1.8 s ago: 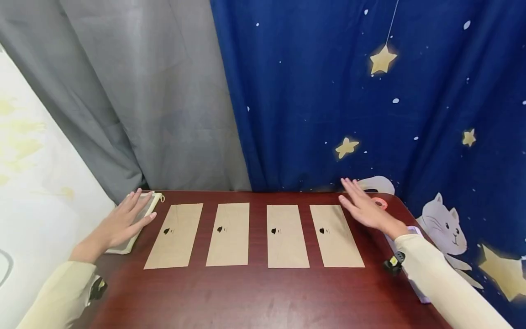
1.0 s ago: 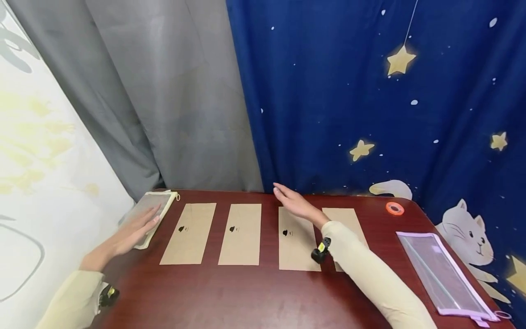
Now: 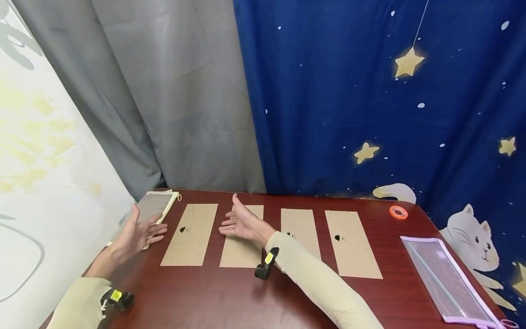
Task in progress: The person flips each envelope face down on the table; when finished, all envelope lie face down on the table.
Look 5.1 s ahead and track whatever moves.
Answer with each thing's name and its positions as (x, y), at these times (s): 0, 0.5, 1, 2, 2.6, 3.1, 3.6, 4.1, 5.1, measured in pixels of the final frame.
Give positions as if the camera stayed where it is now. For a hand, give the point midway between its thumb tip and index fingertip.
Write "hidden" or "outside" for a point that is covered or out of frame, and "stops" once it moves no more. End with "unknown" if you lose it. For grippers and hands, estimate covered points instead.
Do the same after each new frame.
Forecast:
brown paper envelope: (191, 235) (191, 235) (191, 235) (190, 224) (189, 222) (191, 221) (187, 224) (194, 215) (192, 219)
left hand: (143, 211) (147, 208) (162, 216) (171, 218) (170, 213) (172, 205) (174, 203) (181, 199) (182, 220)
right hand: (225, 206) (221, 208) (214, 212) (206, 213) (206, 216) (206, 221) (201, 213) (176, 222) (187, 216)

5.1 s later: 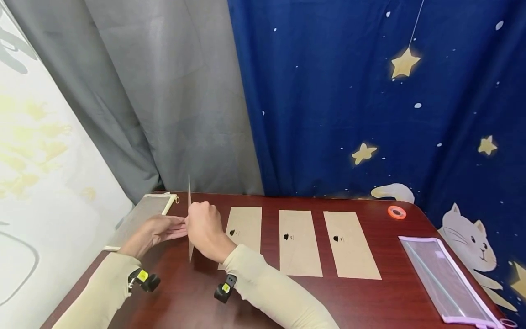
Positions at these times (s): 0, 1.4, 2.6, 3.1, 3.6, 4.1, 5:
brown paper envelope: (190, 222) (191, 235) stops
left hand: (179, 223) (171, 227) (179, 225) (217, 223) stops
right hand: (184, 219) (201, 235) (217, 228) (257, 226) (261, 222) (256, 228) (254, 221)

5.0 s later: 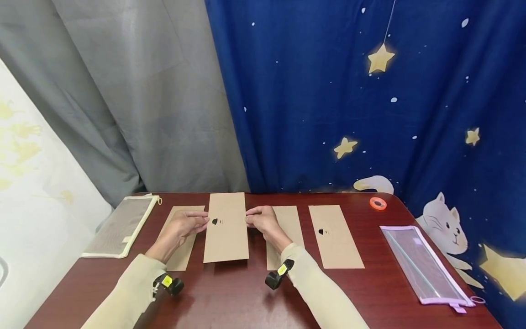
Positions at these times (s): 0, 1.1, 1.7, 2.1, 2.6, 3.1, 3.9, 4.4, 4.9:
brown paper envelope: (227, 227) (221, 221) (228, 211) (223, 211) (223, 211) (228, 210) (228, 234) stops
left hand: (203, 219) (205, 199) (213, 195) (208, 196) (212, 215) (205, 209) (207, 228) (206, 231) (231, 225)
right hand: (240, 218) (229, 224) (211, 218) (220, 215) (224, 212) (237, 205) (245, 235) (246, 233) unknown

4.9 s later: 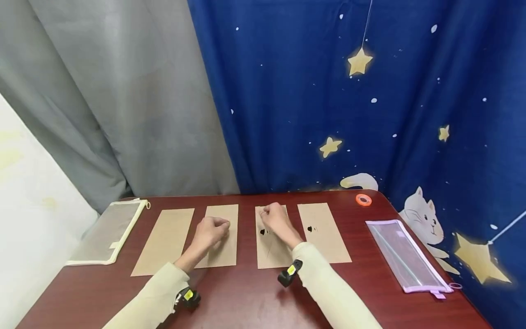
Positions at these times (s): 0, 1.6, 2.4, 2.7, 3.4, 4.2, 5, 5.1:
brown paper envelope: (274, 237) (268, 215) (271, 211) (276, 211) (268, 201) (268, 199) (272, 213) (271, 216)
left hand: (222, 226) (243, 211) (251, 203) (255, 202) (256, 198) (246, 203) (249, 210) (248, 213)

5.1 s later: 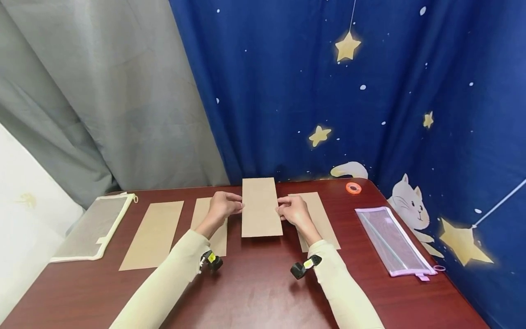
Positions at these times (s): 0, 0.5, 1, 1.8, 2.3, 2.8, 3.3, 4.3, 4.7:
brown paper envelope: (261, 207) (263, 217) stops
brown paper envelope: (314, 221) (314, 221) (314, 221) (314, 221) (314, 221) (314, 221) (313, 220) (314, 206) (315, 202)
left hand: (238, 204) (241, 214) (241, 218) (272, 212) (290, 210) (290, 209) (288, 207) (290, 202) (291, 196)
right hand: (271, 206) (272, 217) (273, 223) (305, 205) (326, 212) (322, 211) (323, 214) (325, 202) (326, 198)

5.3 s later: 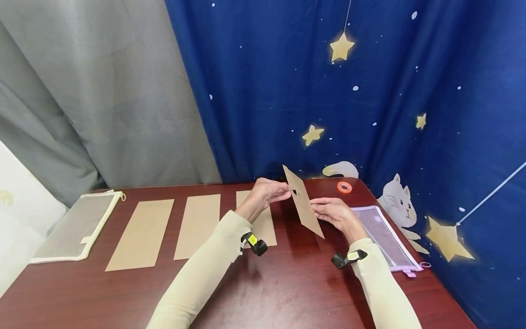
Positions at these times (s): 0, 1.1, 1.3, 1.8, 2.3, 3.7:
brown paper envelope: (303, 202) (296, 192) (295, 197) (292, 197) (292, 187) (301, 213)
left hand: (286, 190) (288, 186) (288, 188) (279, 202) (270, 192) (279, 212)
right hand: (307, 206) (294, 204) (299, 204) (294, 200) (302, 192) (311, 210)

